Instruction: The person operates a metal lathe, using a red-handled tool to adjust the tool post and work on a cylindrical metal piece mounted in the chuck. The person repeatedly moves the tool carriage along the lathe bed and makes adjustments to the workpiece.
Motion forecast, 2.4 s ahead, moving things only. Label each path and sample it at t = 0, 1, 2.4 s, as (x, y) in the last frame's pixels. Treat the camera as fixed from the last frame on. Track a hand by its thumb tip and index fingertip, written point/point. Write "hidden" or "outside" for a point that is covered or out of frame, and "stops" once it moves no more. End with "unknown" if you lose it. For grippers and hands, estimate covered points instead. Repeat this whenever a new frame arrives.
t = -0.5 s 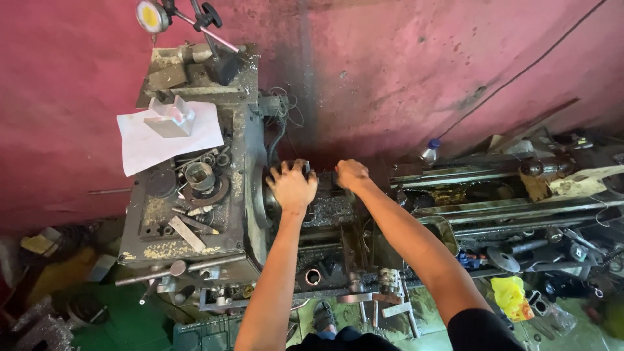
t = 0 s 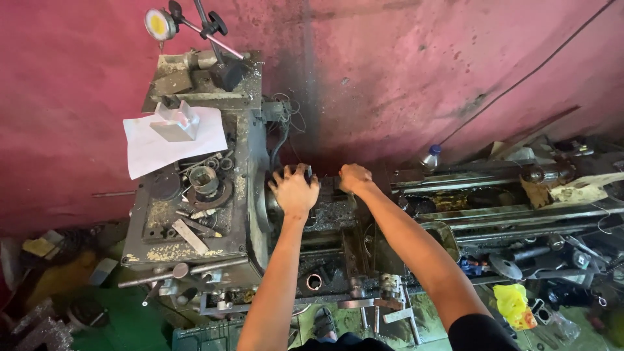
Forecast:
small cylindrical metal piece: (340, 175) (352, 161) hidden
right hand: (340, 177)/(347, 180) (348, 167)/(355, 165) (362, 157)/(370, 159)

